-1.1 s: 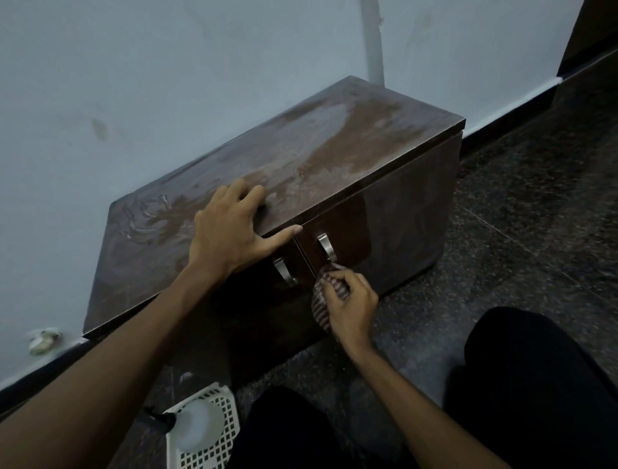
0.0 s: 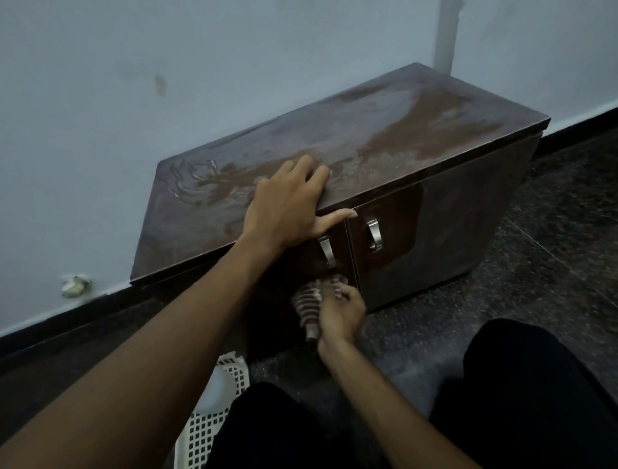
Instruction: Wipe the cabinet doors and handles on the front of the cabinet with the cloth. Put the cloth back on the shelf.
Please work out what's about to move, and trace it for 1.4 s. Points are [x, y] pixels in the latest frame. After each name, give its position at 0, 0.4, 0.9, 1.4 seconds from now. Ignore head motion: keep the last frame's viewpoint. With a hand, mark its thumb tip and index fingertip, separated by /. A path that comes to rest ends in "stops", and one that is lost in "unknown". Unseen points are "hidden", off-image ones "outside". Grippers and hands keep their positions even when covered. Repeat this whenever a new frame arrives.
maroon checked cloth: [312, 305] [282, 329] [256, 376] [191, 450]
left hand: [354, 206]/[314, 179] [351, 210]/[311, 182] [212, 365]/[208, 363] [191, 463]/[175, 438]
right hand: [322, 288]/[327, 285] [278, 308]/[285, 303] [250, 359]/[256, 347] [191, 456]/[182, 432]

